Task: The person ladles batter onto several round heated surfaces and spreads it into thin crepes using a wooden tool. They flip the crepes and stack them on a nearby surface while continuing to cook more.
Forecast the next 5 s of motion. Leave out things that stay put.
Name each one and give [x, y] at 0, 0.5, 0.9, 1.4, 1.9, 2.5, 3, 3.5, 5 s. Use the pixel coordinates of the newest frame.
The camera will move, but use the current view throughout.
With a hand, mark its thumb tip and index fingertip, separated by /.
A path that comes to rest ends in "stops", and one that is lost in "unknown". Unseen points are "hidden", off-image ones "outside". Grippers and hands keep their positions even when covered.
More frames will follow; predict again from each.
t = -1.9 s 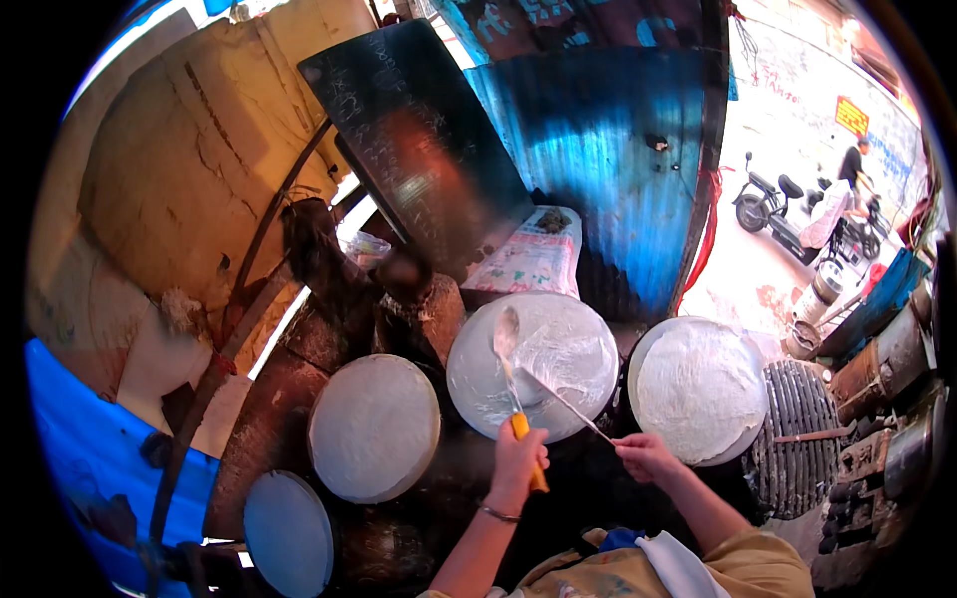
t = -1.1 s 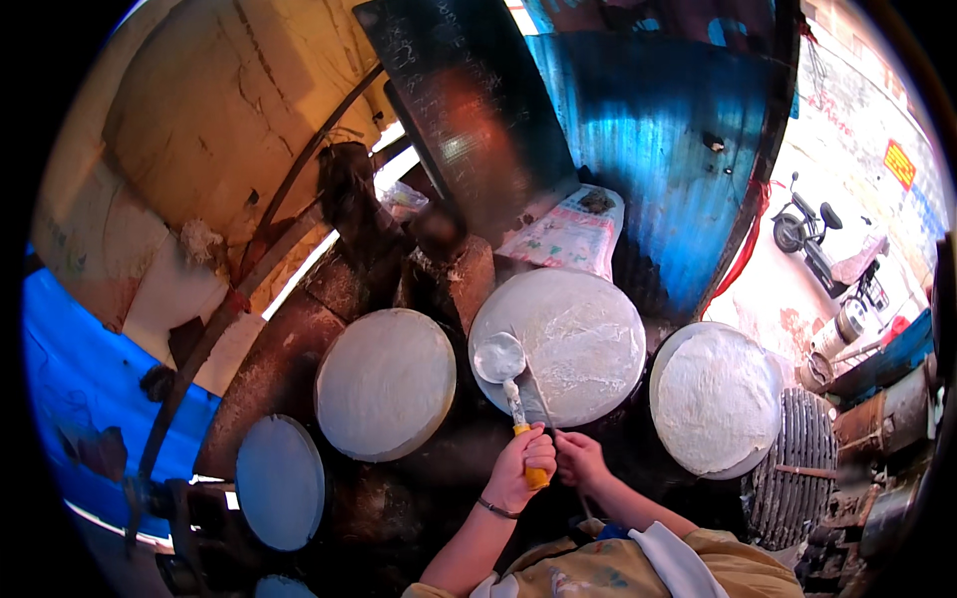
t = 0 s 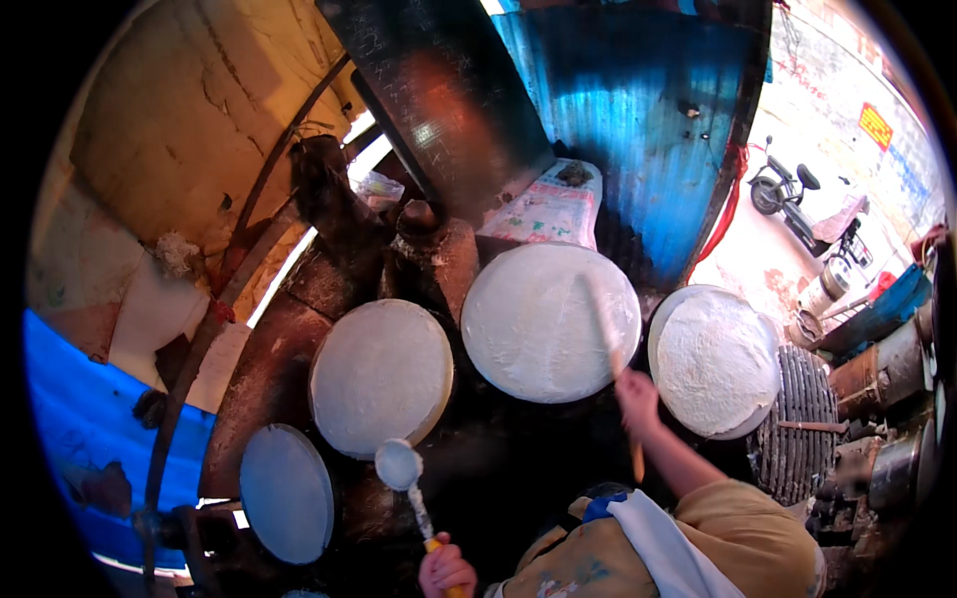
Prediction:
metal ladle with yellow handle: [419, 508] [444, 456] [586, 423] [636, 397] [607, 406] [618, 338] [520, 449] [441, 561] outside
long wooden spreader stick: [618, 363] [608, 344] [791, 367] [780, 356] [852, 338] [816, 357] [737, 327] [574, 407] [382, 547]
thin round crepe: [716, 362] [716, 362] [716, 362] [718, 358] [758, 337] [838, 404] [805, 411] stops
left hand: [434, 545]/[431, 559] [467, 522]/[470, 504] [587, 480]/[599, 467] [627, 450]/[639, 433] [606, 455]/[618, 441] [627, 416]/[643, 390] [570, 490]/[572, 462] [467, 589]/[470, 575] outside
right hand: [621, 378]/[619, 385] [630, 375]/[631, 367] [779, 378]/[774, 389] [763, 375]/[763, 389] [815, 352]/[810, 354] [814, 404]/[817, 411] [739, 354]/[733, 346] [594, 442]/[592, 423] [424, 534]/[415, 534]

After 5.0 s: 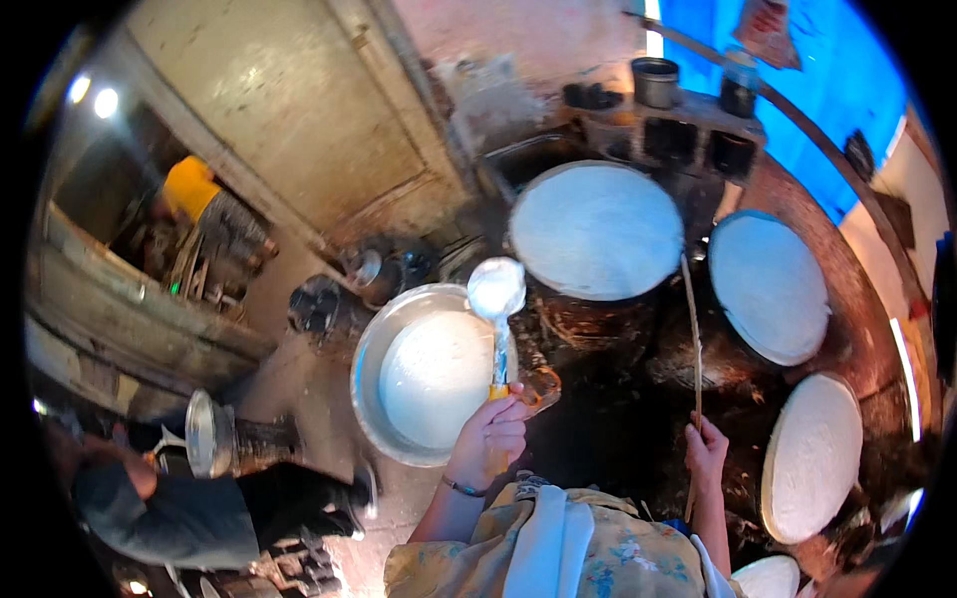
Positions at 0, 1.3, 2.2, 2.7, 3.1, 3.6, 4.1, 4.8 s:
metal ladle with yellow handle: [501, 347] [379, 355] [451, 369] outside outside hidden hidden outside
long wooden spreader stick: [697, 374] [479, 375] [512, 407] outside outside outside outside outside
left hand: [504, 400]/[514, 392] [399, 429]/[403, 407] [421, 426]/[437, 413] outside outside outside outside outside
right hand: [690, 429]/[691, 416] [518, 436]/[516, 410] [508, 456]/[516, 442] outside outside outside outside outside

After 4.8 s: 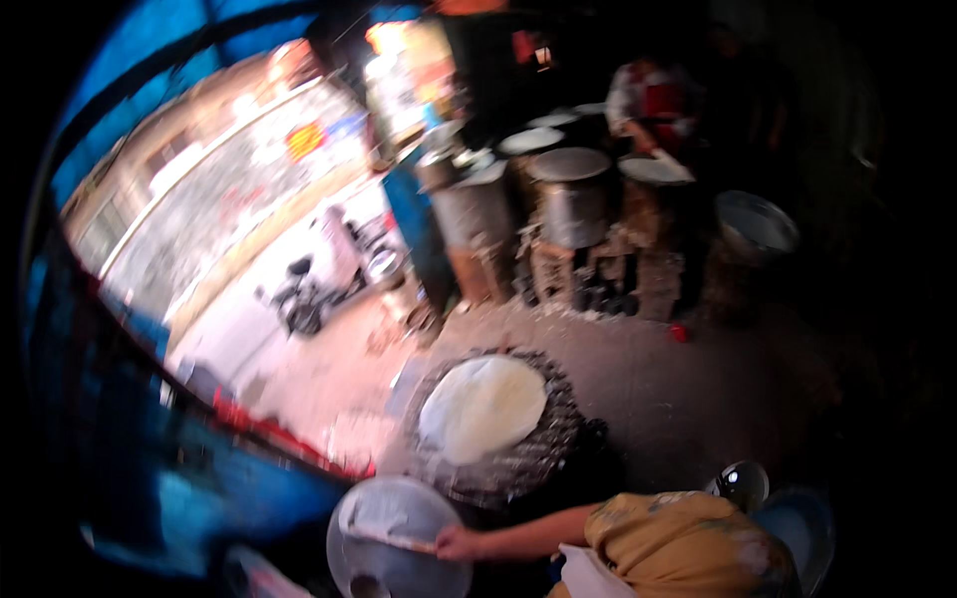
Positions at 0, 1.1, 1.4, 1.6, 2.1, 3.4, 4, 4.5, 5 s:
metal ladle with yellow handle: [368, 588] outside outside outside outside outside outside outside outside
long wooden spreader stick: [413, 544] [407, 546] [394, 528] [401, 530] [394, 543] [431, 548] [447, 563] [478, 553] [464, 529]
right hand: [437, 555]/[436, 550] [434, 539]/[435, 538] [417, 519]/[419, 518] [426, 507]/[430, 507] [408, 525]/[411, 525] [436, 516]/[436, 518] [470, 536]/[467, 539] [497, 555]/[502, 559] [485, 532]/[497, 537]

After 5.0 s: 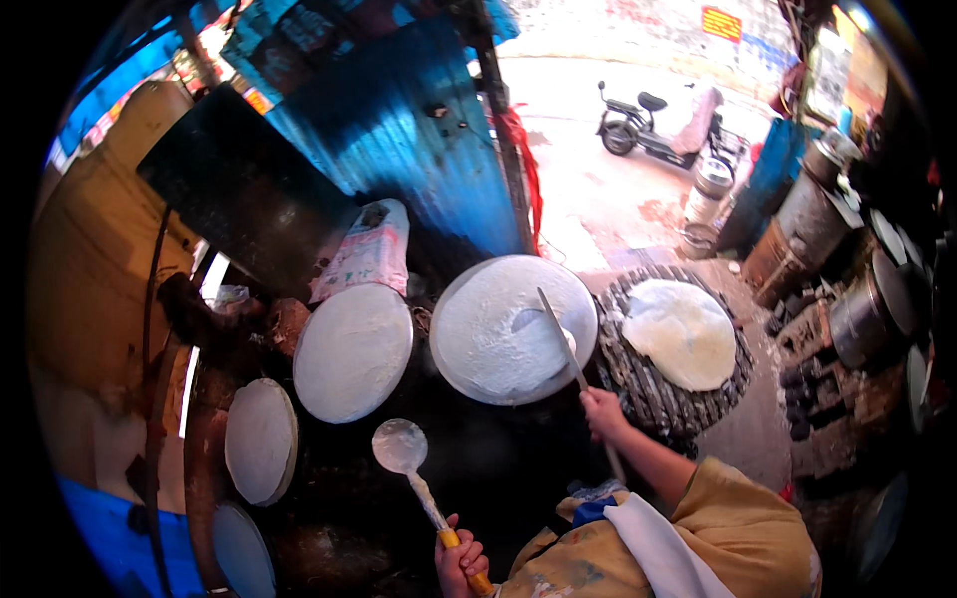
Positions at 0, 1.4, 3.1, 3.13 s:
metal ladle with yellow handle: [426, 501] [453, 472] [418, 408] [413, 417]
long wooden spreader stick: [577, 374] [583, 359] [537, 376] [532, 385]
left hand: [463, 544]/[452, 519] [492, 522]/[485, 497] [437, 430]/[443, 421] [433, 439]/[439, 430]
right hand: [582, 394]/[582, 407] [586, 376]/[584, 369] [571, 404]/[567, 393] [568, 406]/[562, 394]

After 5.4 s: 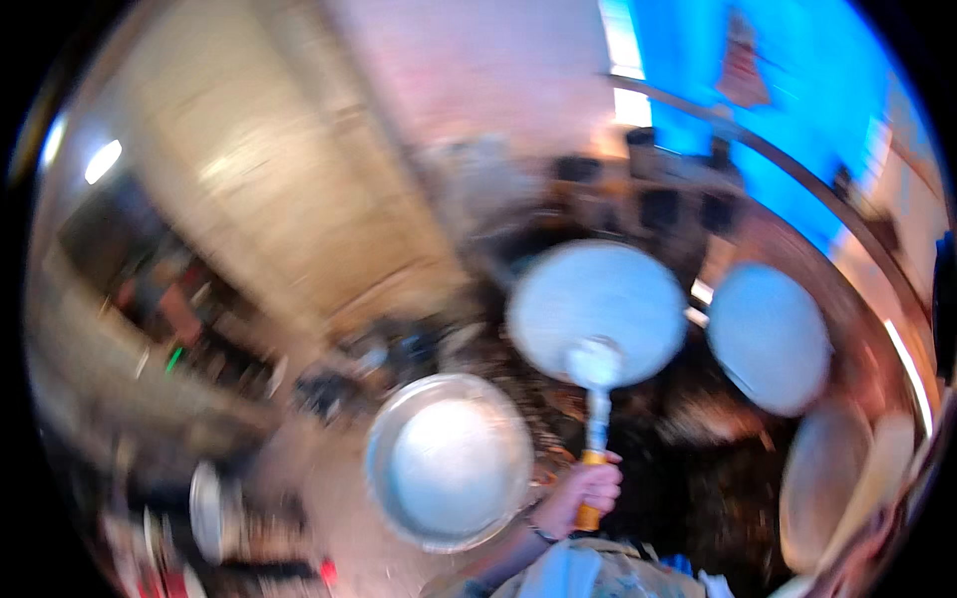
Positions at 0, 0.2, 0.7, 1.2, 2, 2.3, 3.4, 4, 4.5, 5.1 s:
metal ladle with yellow handle: [597, 422] [612, 430] [701, 557] outside outside [511, 509] [484, 498] [353, 495] [367, 515] [361, 519]
long wooden spreader stick: hidden hidden hidden outside outside outside [520, 489] [452, 464] [471, 446] [481, 455]
thin round crepe: [867, 493] [853, 538] hidden outside outside stops
left hand: [605, 468]/[615, 459] [592, 471]/[606, 468] [661, 564]/[658, 572] outside outside [522, 536]/[515, 540] [492, 518]/[498, 515] [389, 548]/[392, 531] [389, 544]/[392, 535] [381, 541]/[382, 533]

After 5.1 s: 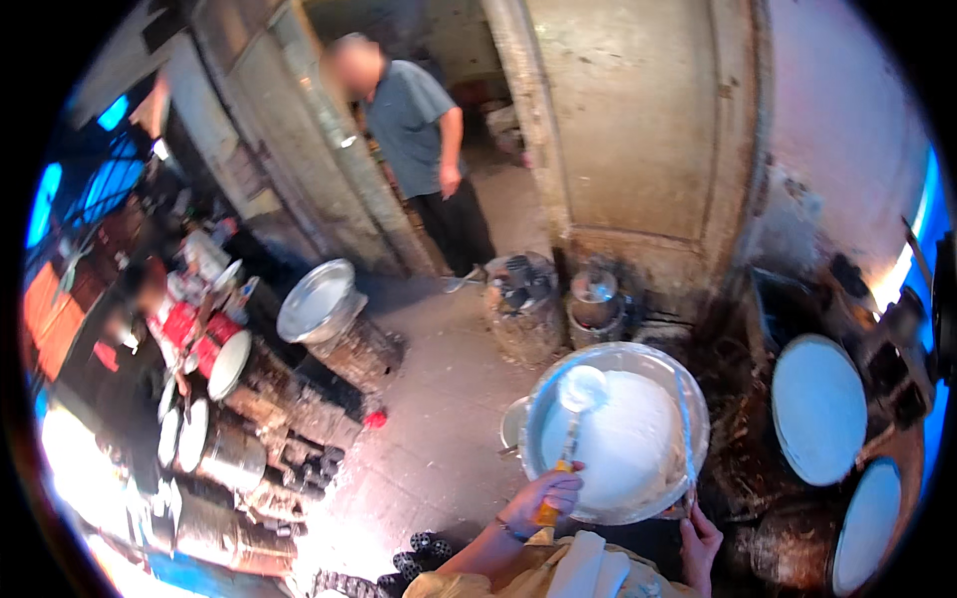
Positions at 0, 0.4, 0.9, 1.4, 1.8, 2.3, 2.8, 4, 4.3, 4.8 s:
metal ladle with yellow handle: [570, 441] [535, 385] [573, 429] [594, 411] [753, 454] hidden hidden hidden hidden hidden
long wooden spreader stick: [689, 456] [688, 470] [523, 395] [685, 424] [758, 501] hidden hidden hidden hidden hidden
left hand: [570, 474]/[580, 467] [561, 406]/[564, 397] [583, 449]/[590, 444] [589, 457]/[596, 445] [709, 497]/[720, 489] unknown
right hand: [685, 523]/[693, 505] [686, 508]/[691, 493] [589, 435]/[577, 410] [680, 474]/[687, 460] [728, 545]/[740, 537] unknown

